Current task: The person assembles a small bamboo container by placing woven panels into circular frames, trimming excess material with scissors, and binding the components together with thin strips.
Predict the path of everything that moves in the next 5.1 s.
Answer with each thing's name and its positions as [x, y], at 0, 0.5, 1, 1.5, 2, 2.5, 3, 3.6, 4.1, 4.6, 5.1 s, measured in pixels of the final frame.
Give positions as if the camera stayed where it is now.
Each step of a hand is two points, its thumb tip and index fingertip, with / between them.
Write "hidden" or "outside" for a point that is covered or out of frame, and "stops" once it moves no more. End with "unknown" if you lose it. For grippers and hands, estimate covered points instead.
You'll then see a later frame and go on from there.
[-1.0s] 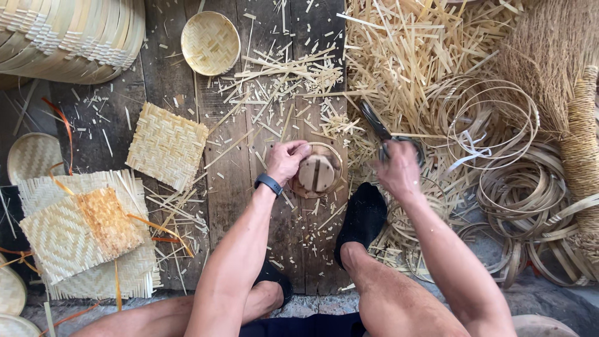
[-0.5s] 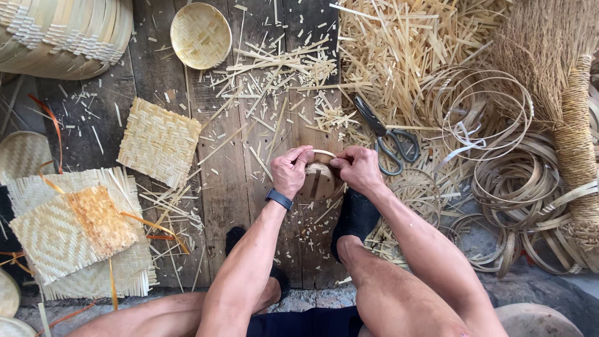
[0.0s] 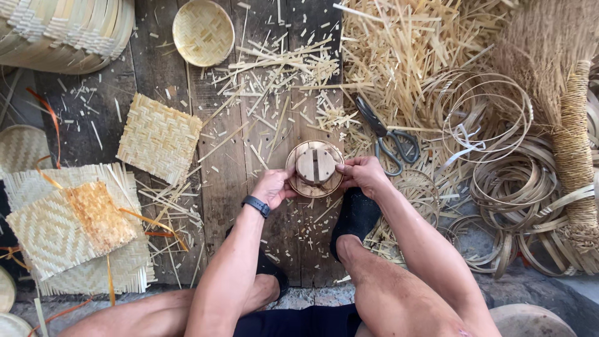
small round woven bamboo tray: [315, 170] [314, 169] [309, 162] [316, 159] [317, 152] [323, 152] [305, 154] [252, 153] [293, 173] [312, 186] [302, 164]
left hand: [291, 168]/[297, 168] [289, 172]/[297, 170] [291, 169]/[289, 159] [307, 163]/[309, 146] [305, 157]/[303, 141] [309, 150]/[310, 138] [286, 136]/[292, 142] [232, 130]/[249, 131] [282, 141]/[289, 144] [306, 150]/[306, 153] [300, 133]/[298, 126]
right hand: [338, 166]/[339, 168] [336, 178]/[336, 180] [330, 174]/[333, 175] [333, 153]/[338, 150] [326, 166]/[352, 135] [313, 162]/[338, 157] [323, 168]/[334, 158] [331, 199]/[336, 167] [331, 154]/[336, 143] [324, 159]/[331, 157] [356, 165]/[359, 159]

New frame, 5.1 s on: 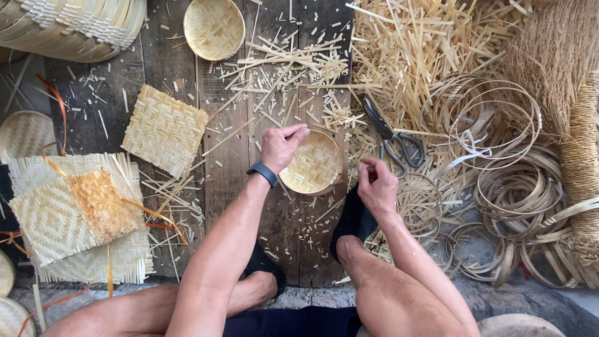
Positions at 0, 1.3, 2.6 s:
small round woven bamboo tray: [310, 162] outside [197, 30]
square woven bamboo panel: [165, 130] [165, 130] [130, 84]
left hand: [307, 131]/[305, 124] [223, 48]/[228, 39] [123, 139]/[126, 137]
right hand: [361, 166]/[365, 160] [352, 176]/[353, 169] [346, 167]/[342, 168]

